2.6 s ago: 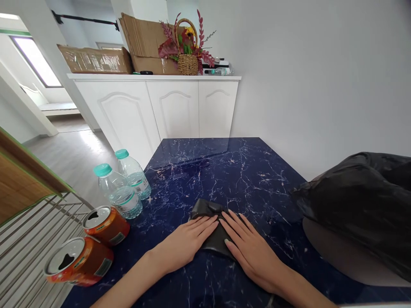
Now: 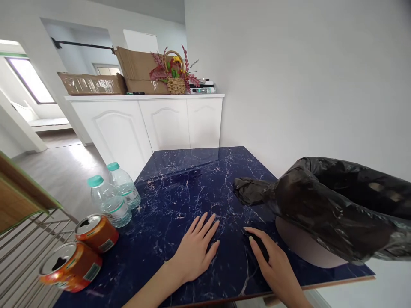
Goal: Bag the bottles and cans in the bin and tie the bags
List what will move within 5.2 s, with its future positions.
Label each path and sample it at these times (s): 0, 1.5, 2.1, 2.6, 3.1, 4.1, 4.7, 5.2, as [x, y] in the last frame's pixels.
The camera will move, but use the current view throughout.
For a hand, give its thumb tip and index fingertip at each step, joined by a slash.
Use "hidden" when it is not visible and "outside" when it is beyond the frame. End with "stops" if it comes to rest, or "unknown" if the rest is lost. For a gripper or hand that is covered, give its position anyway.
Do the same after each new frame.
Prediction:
mauve plastic waste bin: [324, 231] [257, 228] [206, 221] [206, 219] [203, 221] stops
black bin liner bag: [344, 205] [274, 206] [212, 198] [211, 200] [207, 199] stops
left hand: [218, 245]/[222, 222] [176, 268]/[181, 239] [174, 270]/[168, 238] [172, 271]/[169, 239] [173, 271]/[173, 239] [172, 269]/[176, 245] [168, 271]/[177, 251] [115, 232]/[122, 218]
right hand: [249, 239]/[244, 228] [277, 248]/[266, 233] [232, 226]/[228, 221] [231, 231]/[231, 236] [239, 232]/[240, 238] [232, 240]/[227, 227] stops

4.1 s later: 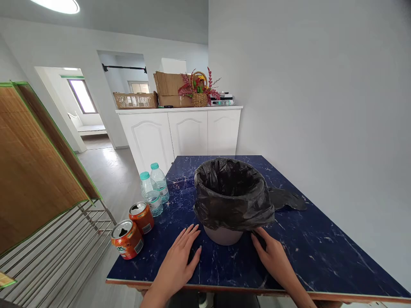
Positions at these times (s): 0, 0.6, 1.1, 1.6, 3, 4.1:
clear water bottle with teal cap: [159, 182] [159, 182] [159, 182] [160, 188] [215, 180] [207, 188]
clear water bottle with teal cap: [152, 194] [152, 194] [152, 194] [152, 194] [152, 194] [155, 175]
left hand: [200, 250]/[203, 232] [198, 250]/[204, 237] [171, 206]/[174, 198] [161, 166]/[156, 165] [228, 186]/[227, 181] [155, 157]/[148, 160]

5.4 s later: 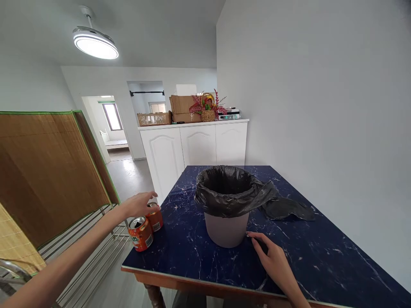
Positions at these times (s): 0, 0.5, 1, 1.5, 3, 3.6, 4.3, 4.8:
orange soda can: [155, 217] [168, 177] [220, 185] stops
orange soda can: [141, 234] [141, 234] [141, 234] [142, 234] [232, 183] stops
left hand: [162, 208]/[158, 199] [171, 180]/[162, 169] [215, 170]/[205, 154] [148, 231]/[149, 214] [176, 217]/[172, 210] [173, 223]/[172, 212] stops

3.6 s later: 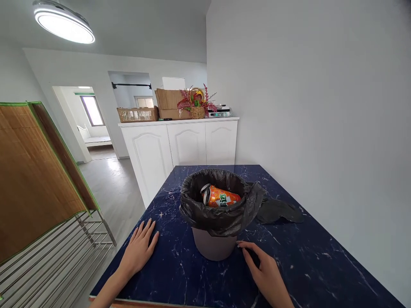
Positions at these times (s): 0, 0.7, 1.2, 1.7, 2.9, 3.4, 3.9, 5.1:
black bin liner bag: [217, 209] [217, 209] [217, 209] [217, 209] [213, 182] [210, 172] [213, 165] [32, 237]
orange soda can: [222, 198] [222, 198] [222, 198] [222, 198] [222, 198] [211, 176] [219, 180] [131, 237]
left hand: [157, 236]/[156, 222] [155, 237]/[155, 221] [155, 236]/[156, 221] [154, 236]/[155, 222] [180, 153]/[178, 146] [181, 127]/[177, 122] [183, 109]/[178, 114] outside

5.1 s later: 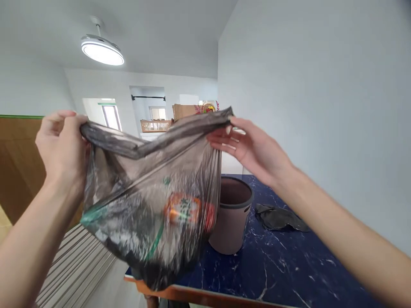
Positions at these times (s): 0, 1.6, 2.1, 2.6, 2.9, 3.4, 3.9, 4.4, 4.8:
black bin liner bag: [151, 201] [201, 261] [189, 272] [202, 277] [203, 274] [188, 259] [181, 260] [181, 265] [182, 262]
orange soda can: [188, 210] [204, 250] [202, 244] hidden hidden hidden hidden hidden hidden
left hand: [88, 127]/[75, 122] [140, 283]/[137, 265] unknown
right hand: [227, 118]/[224, 127] [255, 236]/[252, 253] [277, 237]/[264, 225] [285, 220]/[285, 244] [261, 217]/[263, 245] [199, 233]/[193, 208] [196, 241]/[191, 204] [193, 259]/[190, 217] [196, 211]/[189, 203]

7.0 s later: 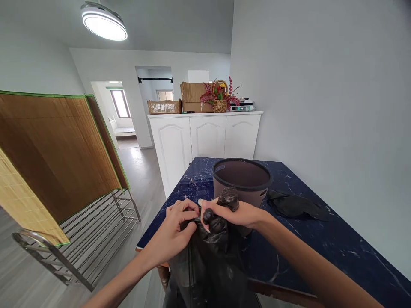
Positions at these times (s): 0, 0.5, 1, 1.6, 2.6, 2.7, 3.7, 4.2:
black bin liner bag: [209, 257] [214, 258] [207, 258] [204, 265] [198, 261] [196, 263] [188, 259] [273, 268]
left hand: [195, 220]/[201, 232] [224, 230]/[209, 212] [198, 231]/[203, 239] [189, 233]/[190, 233] [193, 193]/[190, 202] [188, 193]/[183, 201] [175, 190]/[179, 196] [170, 199]/[174, 205]
right hand: [200, 202]/[208, 231] [197, 198]/[193, 213] [209, 210]/[215, 234] [213, 216]/[214, 219] [210, 226]/[202, 215] [214, 236]/[204, 226] [191, 225]/[194, 232] [294, 256]/[310, 272]

